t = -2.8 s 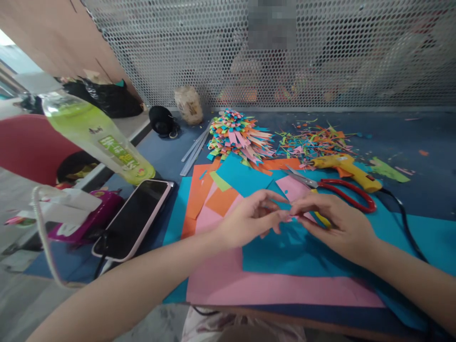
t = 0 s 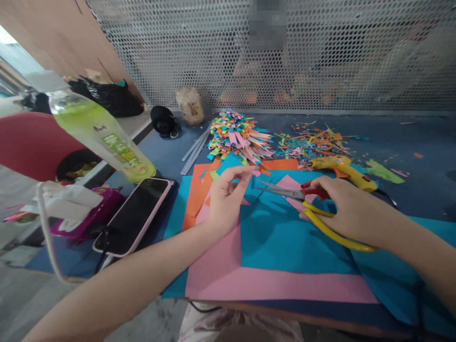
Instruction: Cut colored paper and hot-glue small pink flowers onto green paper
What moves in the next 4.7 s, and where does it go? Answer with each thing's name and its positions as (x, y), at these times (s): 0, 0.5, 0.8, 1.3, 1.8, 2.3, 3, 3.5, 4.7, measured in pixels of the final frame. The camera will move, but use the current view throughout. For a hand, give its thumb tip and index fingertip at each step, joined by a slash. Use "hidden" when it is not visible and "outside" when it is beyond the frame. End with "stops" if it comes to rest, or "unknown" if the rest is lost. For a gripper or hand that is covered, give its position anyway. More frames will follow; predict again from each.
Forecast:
yellow hot glue gun: (343, 168) (343, 168) (343, 168) (343, 168) (343, 168) (351, 166) (374, 130) (339, 160) (325, 170)
small pink paper flower: (256, 172) (263, 179) (263, 179) (262, 178) (265, 180) (269, 185) stops
left hand: (251, 174)/(256, 171) (259, 178)/(262, 177) (259, 179)/(263, 177) (258, 179)/(261, 176) (263, 180)/(262, 181) (269, 184)/(265, 185) (271, 186)/(262, 183) stops
right hand: (299, 208)/(308, 195) (300, 210)/(310, 200) (299, 210)/(310, 203) (302, 204)/(313, 200) (329, 177)/(337, 170) (341, 166)/(369, 164) (353, 156)/(391, 131) (333, 182)/(349, 149) (329, 183)/(339, 157)

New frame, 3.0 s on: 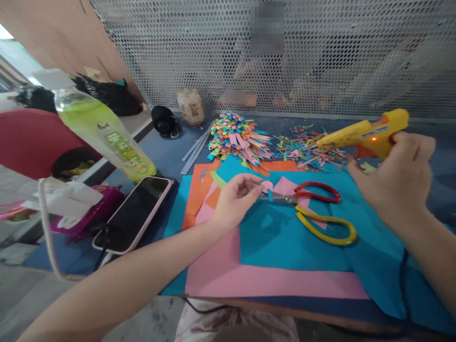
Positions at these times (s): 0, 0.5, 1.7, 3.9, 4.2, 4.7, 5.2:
yellow hot glue gun: (367, 134) (335, 162) (323, 170) (368, 173) stops
small pink paper flower: (267, 186) (265, 186) (266, 186) (273, 192) (280, 198) (282, 201) (284, 206)
left hand: (271, 186)/(262, 183) (268, 183)/(260, 182) (269, 185)/(261, 183) (275, 188)/(267, 187) (282, 197)/(273, 193) (282, 200)/(274, 195) (287, 206)/(278, 202)
right hand: (348, 159)/(383, 136) (329, 183)/(344, 152) (325, 184)/(335, 159) (313, 177)/(318, 169) (286, 213)/(288, 213) (285, 213)/(289, 217) (287, 215)/(293, 219)

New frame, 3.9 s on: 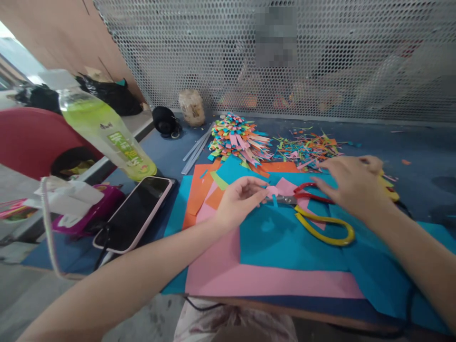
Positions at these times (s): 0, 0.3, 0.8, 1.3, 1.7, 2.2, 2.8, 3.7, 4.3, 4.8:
small pink paper flower: (272, 192) (280, 198) (281, 201) (284, 206) (286, 208) (288, 210) (287, 210) (286, 214) stops
left hand: (275, 189)/(266, 187) (282, 197)/(272, 193) (282, 200)/(274, 196) (286, 206)/(277, 202) (287, 209)/(279, 205) (286, 209)/(279, 206) (290, 207)/(279, 204) (286, 203)/(280, 198) (283, 217)/(282, 201) (283, 218)/(282, 201)
right hand: (312, 178)/(317, 170) (285, 213)/(287, 213) (285, 213)/(288, 217) (286, 215)/(292, 219) (287, 215)/(293, 222) (286, 220)/(294, 224) (296, 208)/(288, 210) (293, 212)/(294, 217) stops

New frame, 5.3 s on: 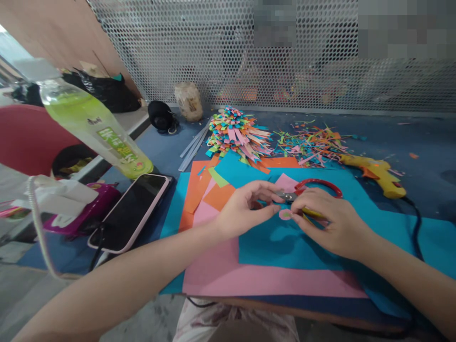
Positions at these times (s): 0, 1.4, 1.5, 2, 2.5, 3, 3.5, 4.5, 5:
left hand: (281, 208)/(281, 193) (283, 203)/(282, 193) (285, 205)/(283, 194) (271, 182)/(273, 190) (284, 204)/(281, 195) (286, 220)/(286, 199) (288, 221)/(285, 199) (280, 199)/(271, 184) (283, 207)/(278, 191)
right hand: (292, 214)/(294, 219) (293, 214)/(295, 221) (292, 214)/(294, 221) (295, 206)/(297, 211) (309, 219)/(294, 222) (303, 227)/(291, 228) (304, 227)/(292, 225) (291, 203)/(296, 210) (287, 212)/(294, 220)

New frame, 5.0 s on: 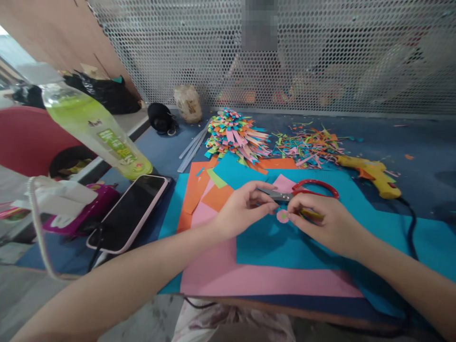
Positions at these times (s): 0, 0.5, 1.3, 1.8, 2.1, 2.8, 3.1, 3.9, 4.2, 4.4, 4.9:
small pink paper flower: (283, 217) (287, 204) (287, 202) (280, 212) (279, 214) (278, 216) (278, 217) (275, 210) (270, 213) stops
left hand: (279, 207)/(275, 191) (267, 204)/(269, 191) (272, 192)/(268, 187) (276, 206)/(276, 190) (276, 210)/(277, 196) (276, 208)/(276, 194) (275, 209)/(276, 197) (251, 185)/(258, 180) (252, 187)/(260, 183) (253, 189)/(259, 185) (252, 190)/(257, 187)
right hand: (284, 212)/(290, 220) (292, 204)/(295, 209) (293, 201)/(296, 207) (287, 210)/(287, 216) (286, 211)/(285, 217) (284, 214)/(285, 219) (283, 215)/(284, 219) (281, 208)/(276, 210) (284, 218)/(269, 212) (292, 210)/(274, 205) (277, 231)/(272, 212)

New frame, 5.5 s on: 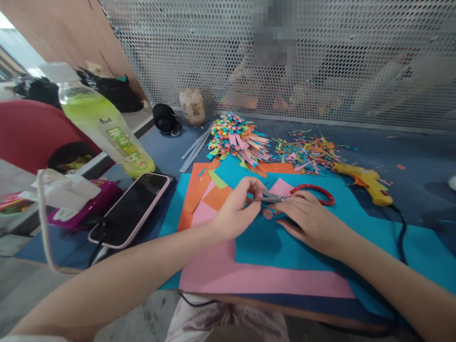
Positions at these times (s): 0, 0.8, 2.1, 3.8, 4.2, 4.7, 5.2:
yellow hot glue gun: (364, 178) (364, 178) (364, 178) (380, 157) (396, 150) (362, 147) (365, 149)
left hand: (258, 204)/(263, 195) (262, 204)/(265, 200) (274, 212)/(277, 199) (273, 214)/(275, 213) stops
right hand: (279, 219)/(271, 214) (282, 218)/(275, 212) (294, 211)/(283, 211) (380, 170)/(415, 156) (394, 160)/(427, 147) (358, 166)/(377, 154) (367, 168)/(378, 155)

